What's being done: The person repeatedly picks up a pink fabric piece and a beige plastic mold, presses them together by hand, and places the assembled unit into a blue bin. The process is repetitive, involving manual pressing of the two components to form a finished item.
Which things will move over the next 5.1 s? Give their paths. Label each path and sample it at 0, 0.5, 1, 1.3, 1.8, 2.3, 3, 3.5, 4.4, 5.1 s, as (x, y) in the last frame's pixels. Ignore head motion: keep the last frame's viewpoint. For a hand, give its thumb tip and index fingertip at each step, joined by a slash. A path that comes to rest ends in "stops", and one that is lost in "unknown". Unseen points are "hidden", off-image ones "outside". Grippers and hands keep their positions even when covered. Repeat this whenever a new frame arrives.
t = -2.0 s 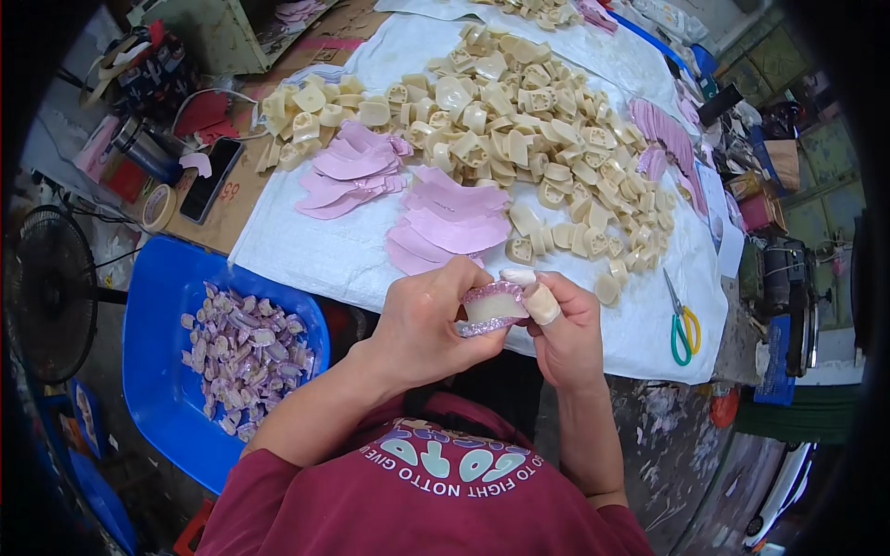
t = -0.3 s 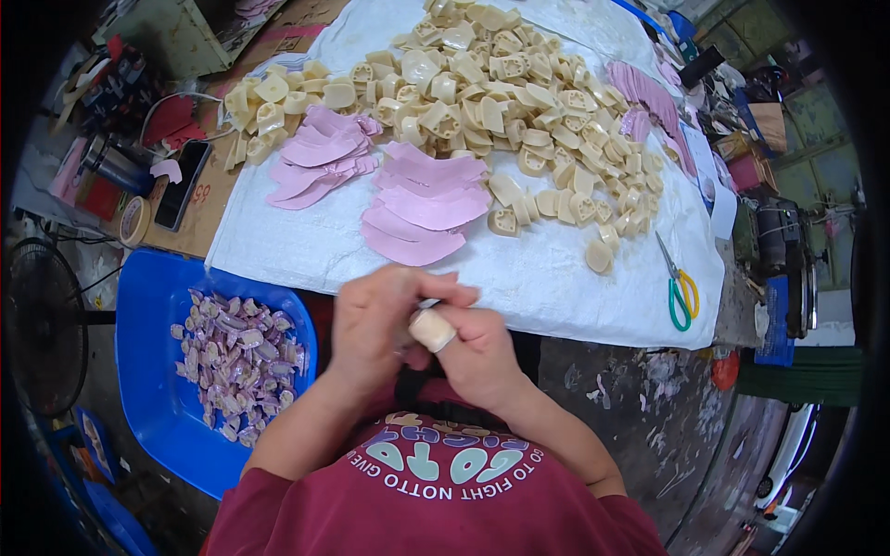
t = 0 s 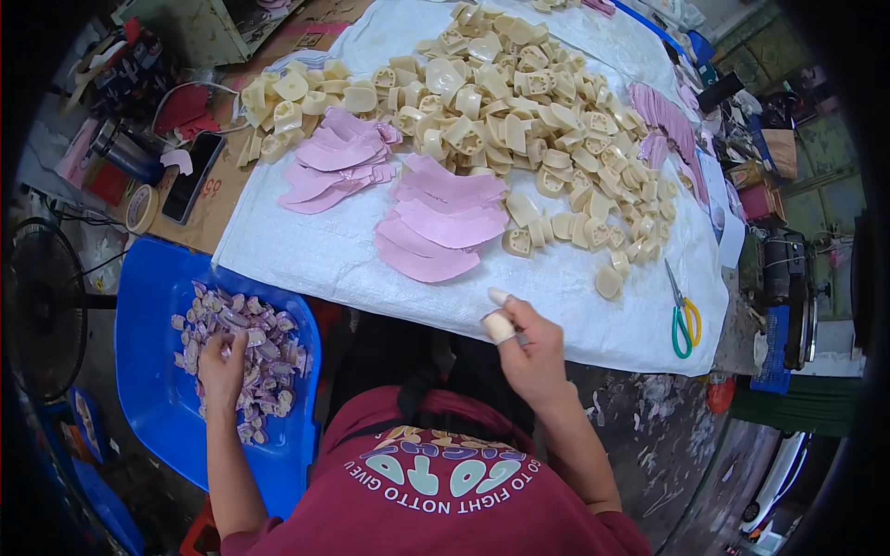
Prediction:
pink fabric piece: (451, 225) (442, 211) (480, 215) (434, 248) (450, 248) (452, 210) (443, 223) (483, 229) (488, 260) (504, 260)
beige plastic mold: (521, 210) (521, 210) (521, 210) (521, 210) (521, 210) (521, 210) (564, 222) (470, 302) (510, 302) (518, 276)
left hand: (239, 335)/(228, 332) (387, 272)/(389, 246) (436, 288)/(430, 254) (408, 236)/(429, 232) (422, 228)/(450, 232) (406, 185)/(436, 189) (406, 205)/(444, 199) (460, 211)/(481, 202) (461, 243)/(497, 228) (476, 267)/(490, 249)
right hand: (494, 323)/(494, 302) (463, 239)/(464, 226) (506, 247)/(512, 232) (532, 262)/(535, 231) (558, 273)/(565, 245) (501, 293)/(490, 263) (583, 224)/(579, 204) (479, 319)/(483, 284) (520, 311)/(549, 291) (542, 304)/(552, 289)

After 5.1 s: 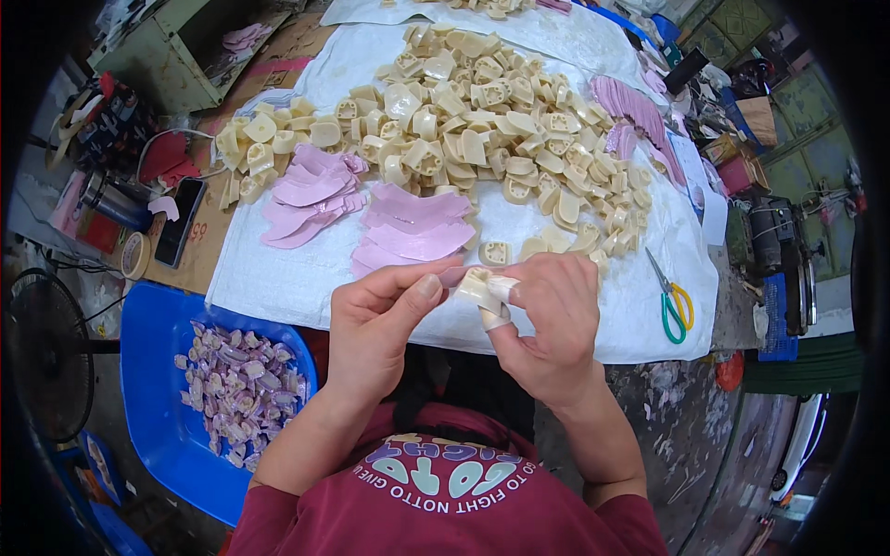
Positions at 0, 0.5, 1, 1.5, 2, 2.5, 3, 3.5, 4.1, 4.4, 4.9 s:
pink fabric piece: (452, 277) (466, 297) (464, 318) (467, 308) (478, 311) (506, 329) (483, 303) (480, 316) (480, 312) (468, 300) (466, 294)
beige plastic mold: (480, 288) (490, 305) (480, 324) (480, 308) (471, 319) (485, 341) (452, 309) (493, 324) (507, 326) (506, 318) (510, 328)
left hand: (436, 284)/(450, 265) (454, 291)/(463, 283) (471, 305)/(490, 275) (469, 294)/(472, 286) (464, 328)/(464, 309) (458, 350)/(474, 341) (461, 314)/(467, 304) (482, 320)/(482, 310) (462, 312)/(468, 304) (443, 275)/(481, 265) (456, 275)/(462, 225)
right hand: (508, 312)/(513, 297) (506, 314)/(510, 302) (488, 323)/(498, 314) (474, 316)/(488, 309) (484, 331)/(507, 279) (531, 335)/(514, 319) (504, 321)/(492, 289) (500, 324)/(495, 289) (495, 315)/(502, 302) (486, 321)/(504, 308) (473, 309)/(459, 264)

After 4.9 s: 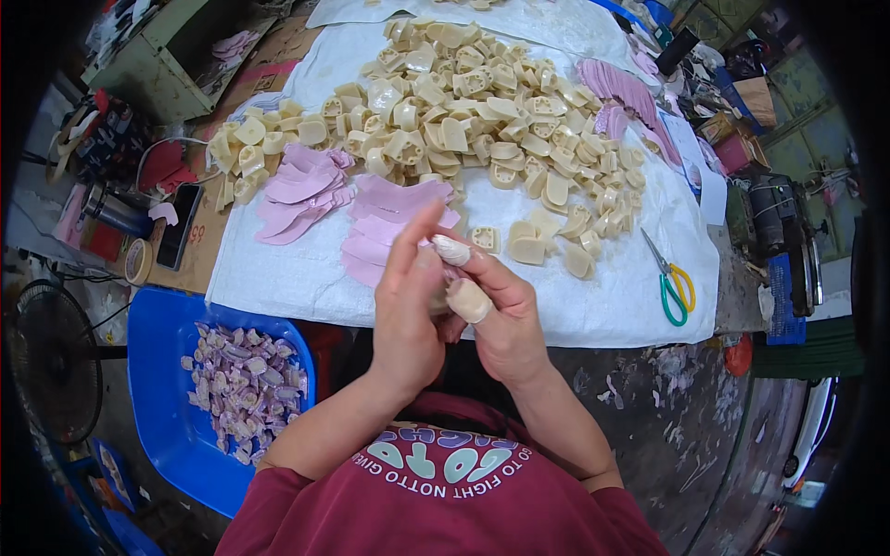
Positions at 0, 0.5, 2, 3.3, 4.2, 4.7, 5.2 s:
pink fabric piece: (446, 275) hidden (453, 294) (469, 272) (433, 257) (414, 318) (369, 322)
beige plastic mold: (444, 288) (439, 279) (453, 294) (469, 272) (433, 257) (414, 318) (369, 322)
left hand: (433, 256)/(442, 208) (427, 234)/(417, 188) (441, 307)/(468, 223) (470, 289)/(455, 251) (445, 275)/(420, 251) (423, 355)/(442, 310) (365, 363)/(394, 331)
right hand: (454, 289)/(439, 246) (440, 267)/(428, 236) (484, 273)/(461, 275) (501, 250)/(482, 241) (441, 256)/(435, 236) (430, 333)/(408, 293) (362, 343)/(358, 280)

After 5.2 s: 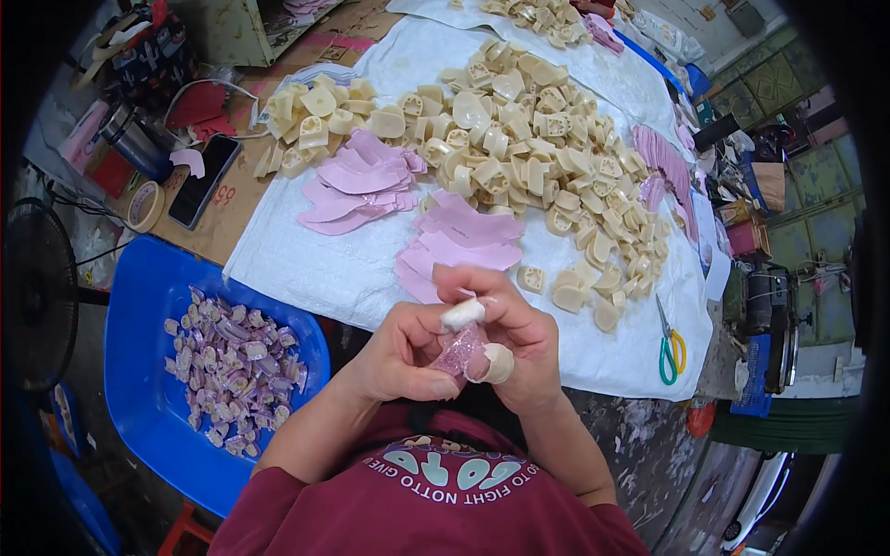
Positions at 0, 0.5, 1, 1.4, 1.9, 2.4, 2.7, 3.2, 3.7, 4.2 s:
pink fabric piece: (460, 353) (272, 323) hidden hidden hidden hidden hidden hidden hidden hidden
beige plastic mold: (460, 353) (272, 323) hidden hidden hidden hidden hidden hidden hidden hidden
pink fabric piece: (419, 288) (419, 288) (419, 288) (432, 297) (467, 331) (467, 301) (491, 278) (499, 269) (503, 287) (506, 301)
beige plastic mold: (530, 278) (530, 278) (530, 278) (530, 278) (530, 278) (530, 278) (530, 278) (476, 335) (460, 355) (491, 343)
left hand: (454, 394)/(473, 363) (276, 336)/(268, 312) (218, 382)/(199, 376) (257, 297)/(234, 260) (389, 303)/(394, 266) (439, 285)/(453, 281) (434, 254)/(461, 247) (457, 250)/(478, 240) (450, 259)/(477, 247) (459, 269)/(483, 252)
right hand: (453, 374)/(459, 310) (437, 360)/(437, 334) (473, 323)/(476, 305) (455, 310)/(457, 297) (483, 333)/(485, 321) (548, 291)/(551, 265) (546, 290)/(552, 259) (483, 353)/(497, 316) (480, 362)/(495, 331) (494, 363)/(515, 337)

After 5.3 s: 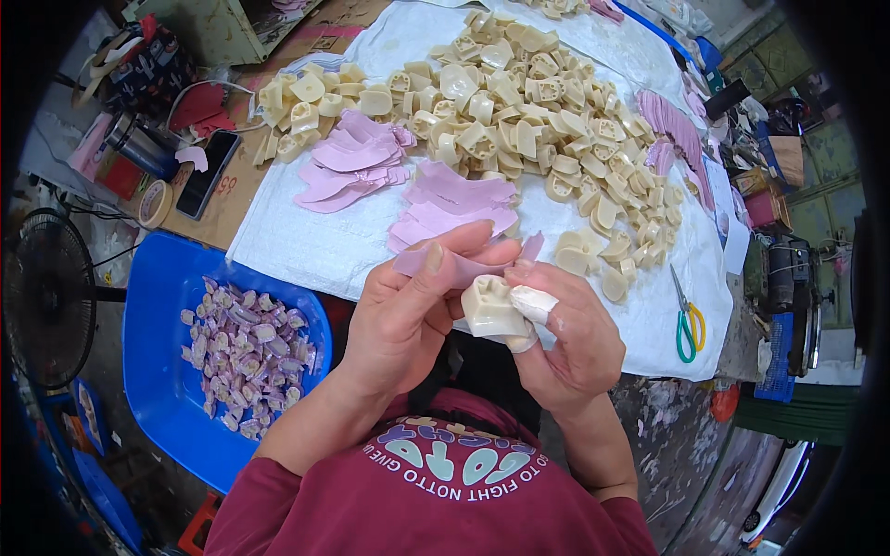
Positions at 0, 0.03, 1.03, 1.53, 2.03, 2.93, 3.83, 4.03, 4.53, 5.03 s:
pink fabric piece: (464, 270) (466, 270) (473, 288) (470, 309) (474, 327) (505, 299) (530, 296) (527, 281) (503, 291) (501, 307)
beige plastic mold: (494, 307) (497, 306) (496, 292) (492, 307) (489, 318) (526, 288) (519, 305) (517, 285) (498, 288) (503, 295)
left hand: (439, 245)/(480, 224) (439, 246)/(481, 224) (460, 275)/(480, 271) (476, 293)/(478, 296) (482, 313)/(482, 312) (516, 281)/(516, 280) (487, 314)/(516, 311) (489, 299)/(510, 291) (484, 295)/(492, 288) (501, 296)/(495, 285)
right hand: (505, 316)/(537, 307) (506, 316)/(539, 306) (520, 319)/(533, 309) (518, 321)/(528, 314) (506, 324)/(524, 320) (516, 303)/(531, 297) (551, 312)/(534, 282) (530, 309)/(520, 277) (531, 310)/(516, 278) (525, 307)/(531, 263)

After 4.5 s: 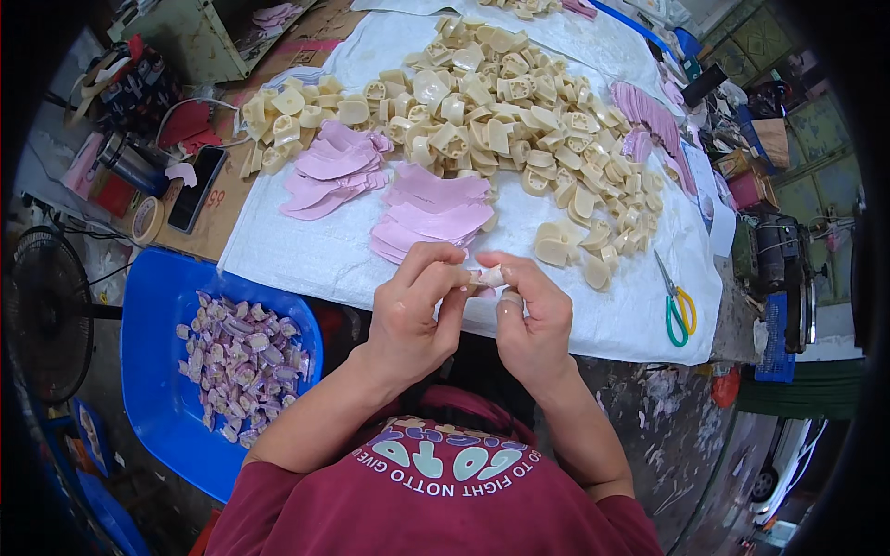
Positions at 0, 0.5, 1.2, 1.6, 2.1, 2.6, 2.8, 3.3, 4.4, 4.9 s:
pink fabric piece: (480, 282) (479, 298) (485, 305) (484, 295) (492, 258) (472, 263) (482, 249) (460, 241) (459, 258) (470, 302)
beige plastic mold: (474, 278) (478, 285) (481, 291) (484, 290) (499, 259) (469, 276) (474, 261) (460, 251) (458, 261) (470, 302)
left hand: (462, 287)/(468, 279) (478, 286)/(472, 276) (483, 293)/(481, 286) (479, 293)/(476, 287) (472, 253)/(506, 260) (449, 224)/(482, 207) (460, 210)/(487, 195) (459, 210)/(466, 175) (466, 281)/(451, 189) (460, 317)/(501, 249)
right hand: (510, 300)/(491, 269) (503, 296)/(506, 253) (504, 295)/(507, 282) (497, 287)/(503, 277) (526, 272)/(543, 261) (479, 270)/(473, 228) (488, 261)/(481, 221) (478, 233)/(454, 218) (472, 277)/(456, 230) (491, 277)/(468, 276)

